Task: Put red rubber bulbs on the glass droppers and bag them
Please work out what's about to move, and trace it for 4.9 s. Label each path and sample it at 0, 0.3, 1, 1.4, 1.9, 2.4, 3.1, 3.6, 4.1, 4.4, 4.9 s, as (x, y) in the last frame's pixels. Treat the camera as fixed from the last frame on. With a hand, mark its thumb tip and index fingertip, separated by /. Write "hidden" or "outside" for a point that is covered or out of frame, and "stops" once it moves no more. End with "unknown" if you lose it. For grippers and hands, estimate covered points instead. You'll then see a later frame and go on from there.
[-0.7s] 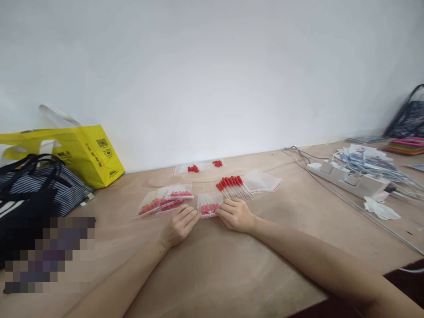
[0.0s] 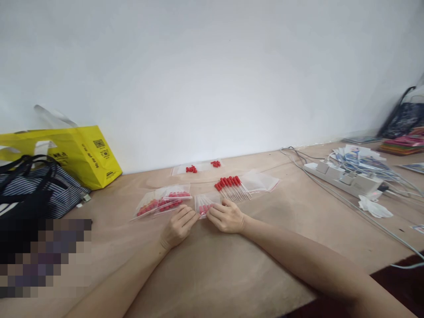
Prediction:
clear zip bag filled with red-bulb droppers: (206, 206) (207, 205) (207, 206) (206, 203) (202, 191) stops
empty clear zip bag: hidden hidden hidden hidden hidden (252, 182) (207, 218) (214, 222) (212, 222) (210, 222) (209, 225)
left hand: (197, 217)/(202, 218) (192, 218)/(197, 219) (198, 219)/(201, 221) (196, 216)/(200, 215) (183, 207)/(184, 207) (193, 214)/(196, 215) (180, 225)/(182, 213) (205, 235)/(209, 215) unknown
right hand: (210, 215)/(211, 217) (228, 209)/(227, 211) (216, 215)/(217, 217) (215, 212)/(215, 213) (208, 200)/(211, 200) (257, 187)/(261, 184) (215, 234)/(211, 235) (233, 222)/(230, 221) (231, 239)/(220, 229) (233, 256)/(216, 232) (233, 253)/(221, 237)

